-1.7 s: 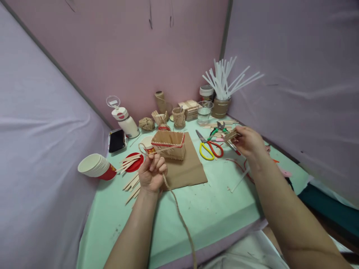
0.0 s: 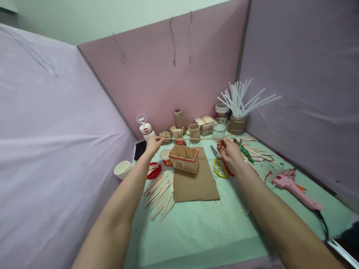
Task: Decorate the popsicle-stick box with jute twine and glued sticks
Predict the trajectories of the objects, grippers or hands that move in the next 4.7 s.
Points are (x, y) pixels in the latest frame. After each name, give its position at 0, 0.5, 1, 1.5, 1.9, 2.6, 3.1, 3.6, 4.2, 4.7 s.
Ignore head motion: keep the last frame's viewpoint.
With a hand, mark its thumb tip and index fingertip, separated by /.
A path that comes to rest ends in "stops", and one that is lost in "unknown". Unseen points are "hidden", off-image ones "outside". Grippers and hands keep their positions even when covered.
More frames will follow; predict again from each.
length of braided jute twine: (190, 139) (190, 152) (190, 170) (187, 168) (189, 171) (190, 170) (187, 148) (198, 134) (199, 222) (212, 221)
left hand: (165, 139)/(165, 142) (165, 158)/(167, 155) (180, 165)/(178, 165) (183, 165)/(182, 165) (188, 166)/(187, 167) (190, 166)/(189, 168) (177, 162)/(174, 165) (179, 158)/(176, 160) (212, 179)/(213, 173) (215, 180)/(218, 185)
right hand: (222, 135)/(222, 140) (218, 156)/(219, 161) (198, 169)/(199, 169) (191, 168)/(193, 168) (191, 169)/(192, 169) (191, 168)/(192, 169) (201, 165)/(200, 166) (222, 157)/(223, 157) (210, 173)/(209, 173) (215, 168)/(214, 167)

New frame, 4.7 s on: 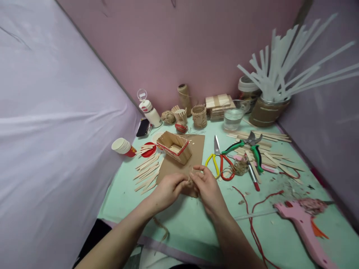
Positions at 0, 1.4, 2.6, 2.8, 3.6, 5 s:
popsicle-stick box with red trim: (174, 148) (174, 148) (174, 148) (174, 148) (174, 148) (180, 157)
length of braided jute twine: (159, 223) (163, 185) (182, 169) (181, 172) (172, 184) (207, 189)
left hand: (188, 182)/(190, 188) (153, 190)/(158, 193) (140, 175)/(145, 175) (140, 176)/(140, 181) (164, 184)/(167, 182) (178, 163)/(171, 169)
right hand: (190, 172)/(194, 168) (201, 169)/(201, 171) (248, 153)/(246, 160) unknown

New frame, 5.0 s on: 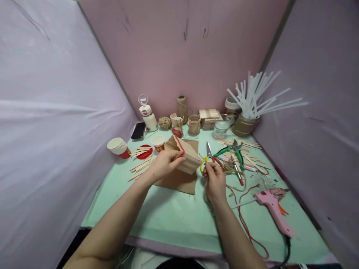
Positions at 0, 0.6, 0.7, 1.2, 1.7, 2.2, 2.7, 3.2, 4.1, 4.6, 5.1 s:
popsicle-stick box with red trim: (184, 155) (182, 164) stops
length of braided jute twine: (206, 183) (199, 191) (198, 192) (191, 201) (194, 201) (197, 204) (197, 204) (195, 207) stops
scissors with red and yellow handles: (210, 158) (210, 158) (210, 158) (210, 158) (207, 159) (218, 147) (219, 200) (213, 203) stops
left hand: (184, 159)/(177, 165) (174, 178)/(175, 173) (172, 179)/(170, 170) (185, 179)/(190, 178) (186, 181)/(188, 182) (188, 182)/(189, 184) (187, 178)/(189, 179) (189, 187)/(194, 189) (188, 189)/(195, 189) (187, 191)/(194, 191) (190, 188)/(192, 194)

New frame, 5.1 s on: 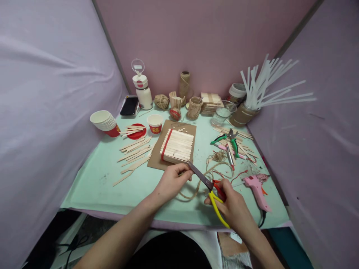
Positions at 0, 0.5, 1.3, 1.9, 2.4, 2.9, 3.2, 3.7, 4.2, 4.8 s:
popsicle-stick box with red trim: (178, 146) (178, 146) (178, 146) (178, 146) (174, 148) (183, 145) (181, 145) (184, 142) (183, 141) (186, 144)
length of braided jute twine: (196, 192) (196, 193) (191, 196) (192, 194) (192, 193) (189, 186) (190, 185) (191, 186) (183, 182) (183, 186)
scissors with red and yellow handles: (211, 188) (208, 143) (205, 144) stops
left hand: (192, 172)/(193, 177) (190, 175)/(190, 173) (180, 176)/(180, 175) (178, 174)/(179, 174) (177, 172)/(177, 172) (177, 159)/(179, 160) (176, 159)/(179, 160) (177, 158)/(178, 158) (171, 151)/(173, 152) (172, 159)/(172, 157)
right hand: (211, 194)/(220, 193) (207, 149)/(212, 146) (177, 151)/(179, 152) (201, 138)/(204, 125) (177, 160)/(179, 131) (191, 152)/(198, 133) unknown

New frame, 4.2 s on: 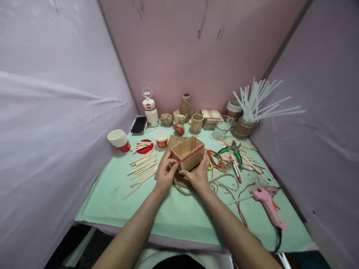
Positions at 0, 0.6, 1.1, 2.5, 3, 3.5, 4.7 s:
length of braided jute twine: (190, 194) (189, 198) (190, 201) (203, 188) (198, 192) (198, 193) (191, 196)
pink hot glue gun: (268, 205) (268, 205) (268, 205) (266, 197) (274, 199) hidden (207, 187)
left hand: (177, 163)/(178, 164) (178, 170)/(178, 169) (183, 175)/(182, 174) (184, 172)/(184, 171) (181, 170)/(181, 170) (181, 172)/(182, 170) (183, 173)/(185, 173)
right hand: (180, 170)/(207, 149) (195, 165)/(212, 151) (187, 175)/(186, 176) (260, 200)/(275, 201) (269, 200)/(278, 199) unknown

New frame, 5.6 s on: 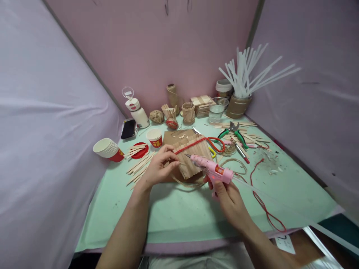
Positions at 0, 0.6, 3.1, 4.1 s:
popsicle-stick box with red trim: (192, 155) (187, 151) (187, 147) (195, 151)
length of braided jute twine: (194, 188) (195, 181) (204, 205) (210, 202)
pink hot glue gun: (215, 172) (231, 181) (216, 150) (239, 160)
left hand: (179, 162)/(179, 163) (175, 158)/(174, 158) (177, 160)/(182, 158) (195, 177)/(196, 180)
right hand: (216, 179)/(207, 182) (232, 185)/(219, 187) (206, 151)/(203, 151) (225, 163)/(222, 160)

